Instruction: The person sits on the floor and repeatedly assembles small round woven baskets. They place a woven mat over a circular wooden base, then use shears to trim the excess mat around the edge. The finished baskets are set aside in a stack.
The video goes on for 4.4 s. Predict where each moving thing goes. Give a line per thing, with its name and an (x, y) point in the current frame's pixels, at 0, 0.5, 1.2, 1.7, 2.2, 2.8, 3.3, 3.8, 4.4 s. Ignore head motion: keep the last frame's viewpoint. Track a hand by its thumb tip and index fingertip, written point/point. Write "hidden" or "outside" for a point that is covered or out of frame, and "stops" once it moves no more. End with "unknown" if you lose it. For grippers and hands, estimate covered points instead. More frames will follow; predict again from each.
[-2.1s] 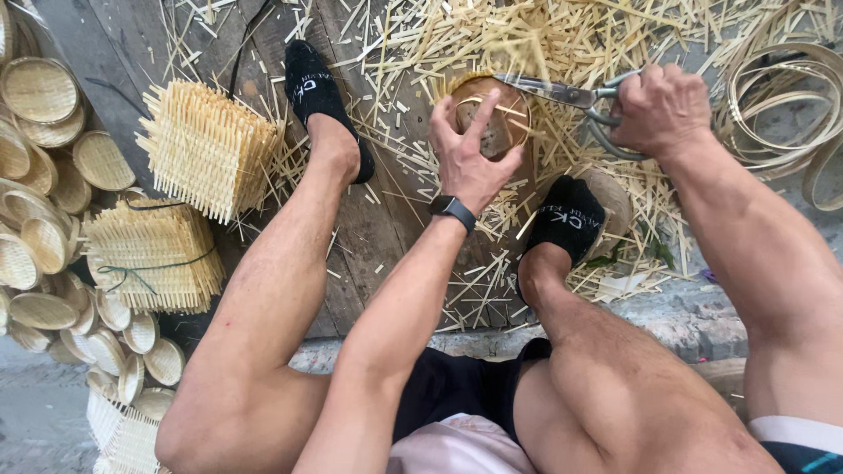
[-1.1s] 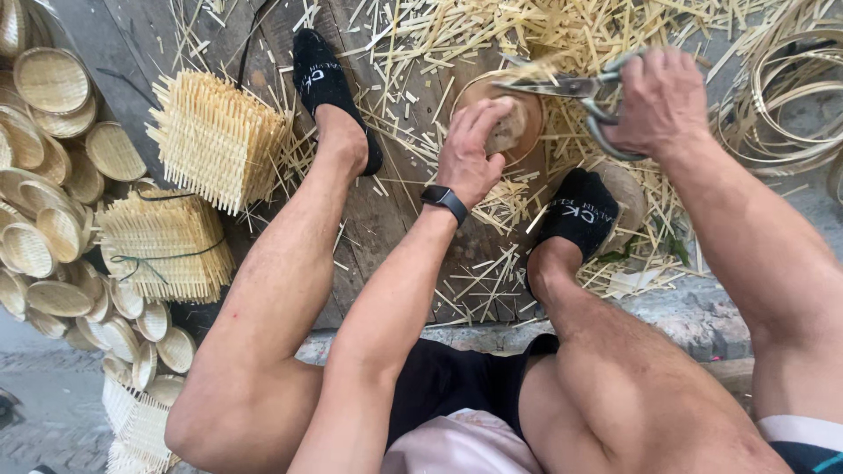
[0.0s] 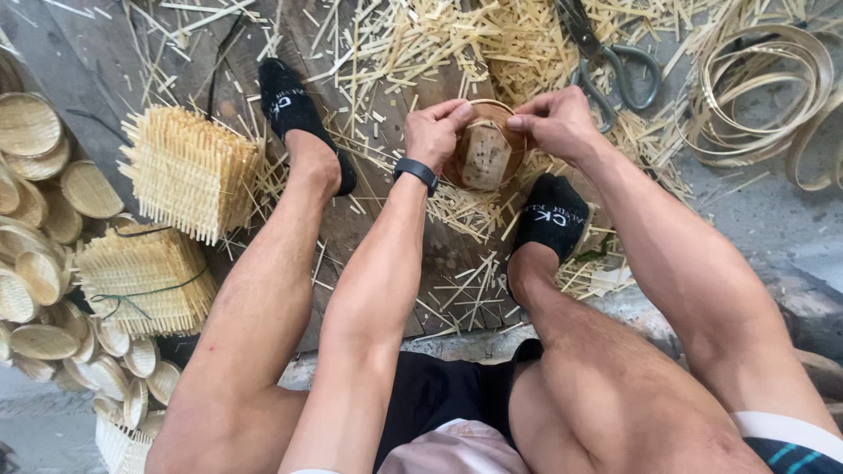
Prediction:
round wooden base with block handle: (485, 149) (475, 126) (495, 128) (494, 146) (532, 126) (472, 123) (436, 113) stops
small round woven basket: (483, 142) (474, 130) (467, 106) (466, 116) (411, 126) hidden hidden hidden hidden
woven bamboo mat: (187, 171) (187, 171) (187, 171) (187, 171) (187, 171) (187, 171) (187, 171) (173, 141) (163, 143)
left hand: (470, 101)/(467, 93) (441, 123)/(449, 121) (453, 143)/(447, 124) (463, 102)/(470, 98) (387, 85)/(401, 91) (451, 90)/(461, 110) (220, 117)/(188, 77) (227, 166)/(182, 155) (172, 140)/(176, 136)
right hand: (512, 123)/(513, 119) (516, 135)/(516, 139) (514, 129)/(511, 124) (479, 165)/(486, 144) (548, 149)/(535, 122) (510, 119)/(481, 111) (483, 115)/(480, 107) (500, 114)/(497, 114) (508, 123)/(503, 123)

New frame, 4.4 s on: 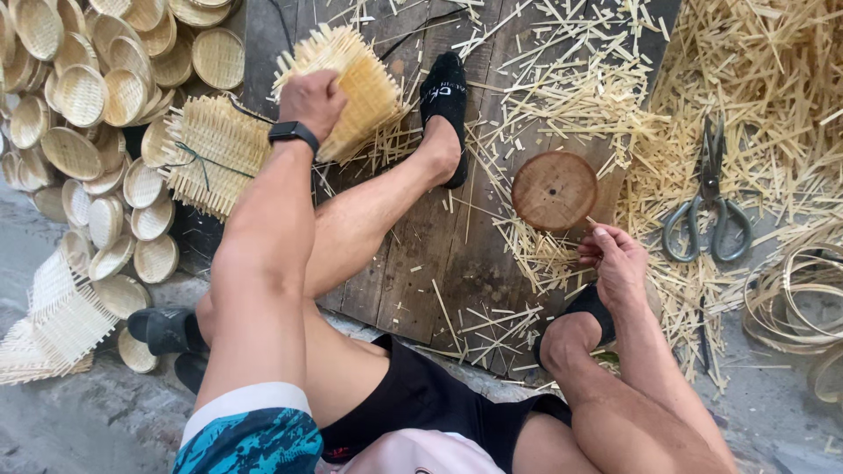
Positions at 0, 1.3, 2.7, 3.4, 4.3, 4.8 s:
woven bamboo mat: (335, 82) (558, 206) stops
thin bamboo ring: hidden hidden (790, 295) (637, 322) (617, 211) (572, 192)
left hand: (337, 83)/(341, 82) (510, 200)/(504, 189) (727, 267)/(748, 259) (614, 159)/(607, 240) (582, 137)/(574, 165) (534, 99)/(524, 137)
right hand: (599, 230)/(593, 228) (581, 228)/(594, 217) (729, 329)/(760, 324) (642, 267)/(651, 260) (716, 175)/(691, 221) (682, 198)/(642, 240)

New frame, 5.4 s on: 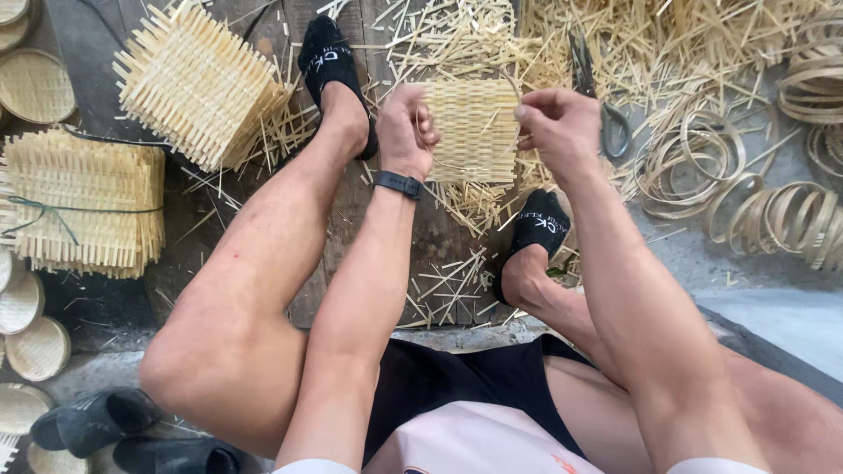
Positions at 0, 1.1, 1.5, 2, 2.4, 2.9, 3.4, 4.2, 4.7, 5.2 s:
large metal shears: (587, 92) (587, 92) (587, 92) (587, 92) (587, 92) (587, 92) (587, 92) (587, 92) (589, 113) (582, 144)
woven bamboo mat: (466, 130) (466, 130) (466, 130) (466, 130) (465, 134) (478, 110) (477, 104) (482, 113) (508, 68) (524, 55)
thin bamboo ring: (469, 116) (461, 135) (461, 138) (459, 140) (465, 142) (474, 127) (472, 123) (468, 119) hidden hidden
left hand: (417, 85)/(420, 91) (421, 131)/(415, 128) (424, 138)/(416, 134) (422, 139)/(414, 134) (430, 129)/(422, 120) (474, 77)/(479, 76) (475, 70)/(473, 69) (482, 100)/(479, 72) (459, 147)/(473, 130) (498, 142)/(503, 110)
right hand: (520, 106)/(521, 100) (505, 131)/(501, 127) (502, 133)/(506, 126) (498, 136)/(501, 130) (502, 123)/(508, 123) (460, 158)/(456, 168) (455, 158)/(454, 176) (581, 85)/(581, 99) (584, 148)/(607, 125) (564, 185)/(575, 172)

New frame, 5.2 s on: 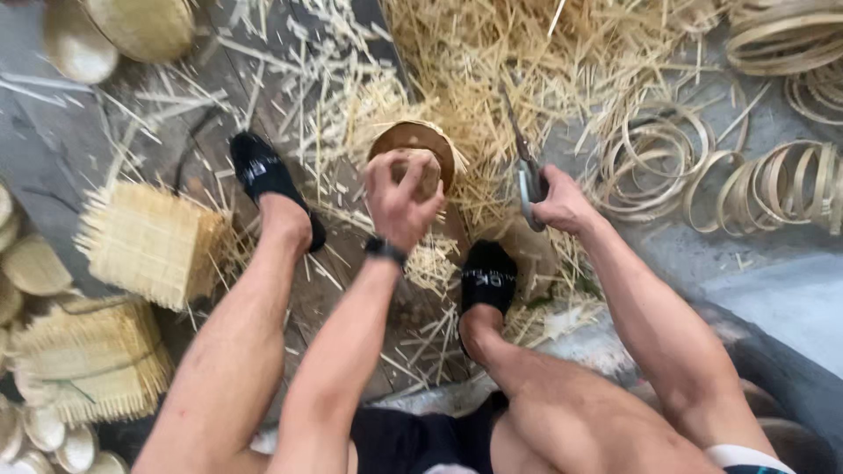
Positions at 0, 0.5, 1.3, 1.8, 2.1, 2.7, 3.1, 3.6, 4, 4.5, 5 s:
large metal shears: (524, 161) (482, 156) (486, 146) (480, 149) (478, 152) (475, 150) (473, 151) (480, 153) (474, 156) (477, 157) (514, 112)
round wooden base with block handle: (412, 161) (423, 170) (432, 176) (427, 179) (421, 181) (415, 179) (419, 181) (414, 182) (414, 188) (418, 193) (432, 198)
woven bamboo mat: (402, 125) (412, 149) (426, 171) (423, 176) (420, 179) (412, 175) (416, 178) (413, 182) (413, 188) (417, 192) (431, 196)
left hand: (434, 187)/(423, 161) (446, 190)/(413, 152) (437, 197)/(414, 152) (419, 200)/(420, 154) (406, 202)/(426, 166) (430, 201)/(409, 158) (429, 209)/(427, 165) (420, 210)/(401, 159) (406, 215)/(420, 168) (409, 217)/(433, 185) (407, 172)/(405, 163)
right hand: (522, 204)/(532, 184) (501, 173)/(525, 150) (506, 159)/(535, 131) (506, 149)/(532, 142) (496, 158)/(528, 138) (504, 156)/(525, 141) (499, 158)/(522, 144) (511, 156)/(527, 150) (497, 157)/(529, 156) (508, 166)/(528, 163) (475, 177)/(477, 168)

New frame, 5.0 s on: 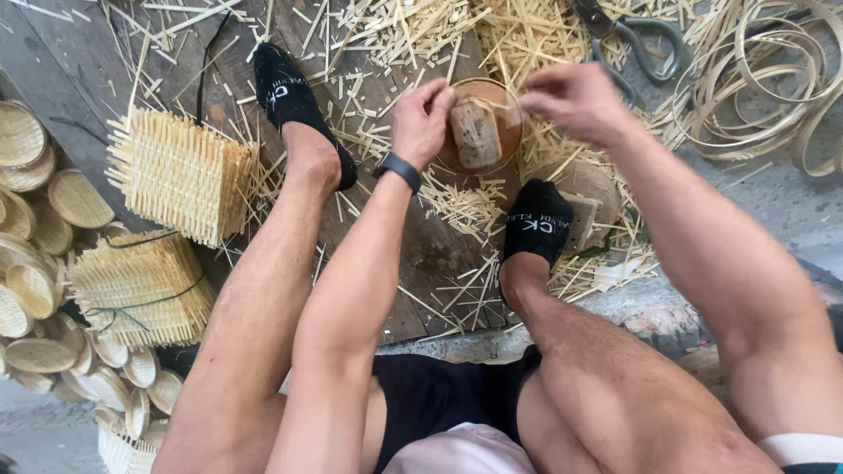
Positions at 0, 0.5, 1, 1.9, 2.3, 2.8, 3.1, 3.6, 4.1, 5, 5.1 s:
round wooden base with block handle: (477, 128) (485, 143) (480, 129) (495, 110) (522, 88) (472, 105) (443, 101) (445, 94) hidden hidden hidden
woven bamboo mat: (477, 125) (485, 141) (480, 129) (437, 116) outside hidden hidden hidden hidden hidden hidden
thin bamboo ring: (477, 125) (485, 141) (480, 129) (437, 116) outside hidden hidden hidden hidden hidden hidden
woven bamboo mat: (174, 174) (174, 174) (174, 174) (174, 174) (174, 174) (174, 174) (174, 174) (146, 146) (426, 104) (434, 140) (430, 129)
left hand: (449, 95)/(447, 84) (464, 104)/(459, 96) (454, 157)/(460, 157) (419, 50)/(426, 57) outside (445, 86)/(436, 72) (263, 96)/(250, 55) (169, 152)/(170, 142) (437, 170)/(443, 148) (382, 153)/(366, 135) (371, 145)/(336, 126)
right hand: (533, 100)/(536, 89) (507, 109)/(513, 109) (518, 137)/(520, 142) (498, 123)/(501, 104) (531, 91)/(521, 86) (506, 64)/(490, 85) (477, 102)/(471, 88) (499, 95)/(497, 100) (495, 85)/(494, 77) (616, 61)/(633, 46) (705, 69)/(739, 53)

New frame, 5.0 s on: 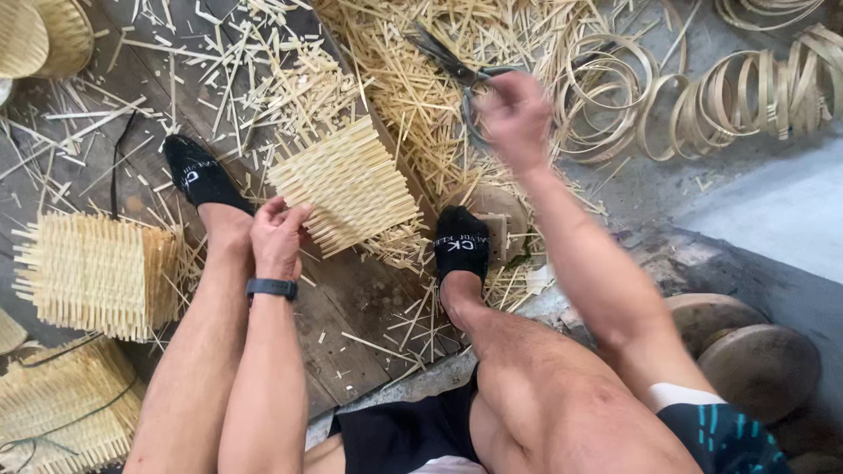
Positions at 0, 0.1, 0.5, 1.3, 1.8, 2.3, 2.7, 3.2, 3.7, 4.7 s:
woven bamboo mat: (345, 186) (336, 175) (336, 175) (336, 175) (336, 175) (336, 175) (336, 175) (336, 175) (336, 175) (358, 168)
thin bamboo ring: hidden hidden (428, 109) (392, 253) (344, 171) (319, 146) (356, 161) (353, 164) (360, 165) (373, 170)
left hand: (305, 208)/(287, 195) (292, 202)/(255, 192) (382, 160)/(378, 135) (290, 175)/(332, 224) (274, 138)/(284, 157) (243, 124)/(258, 140) (314, 175)/(312, 172) (312, 176)/(308, 170) (323, 179)/(313, 172) (343, 128)/(349, 127)
right hand: (478, 99)/(487, 87) (549, 96)/(567, 81) (425, 182)/(423, 178) (347, 228)/(349, 216) (379, 102)/(373, 136) (360, 120)/(354, 110) (387, 130)/(382, 123) (384, 134)/(379, 126) (389, 137)/(387, 128) (372, 212)/(379, 216)

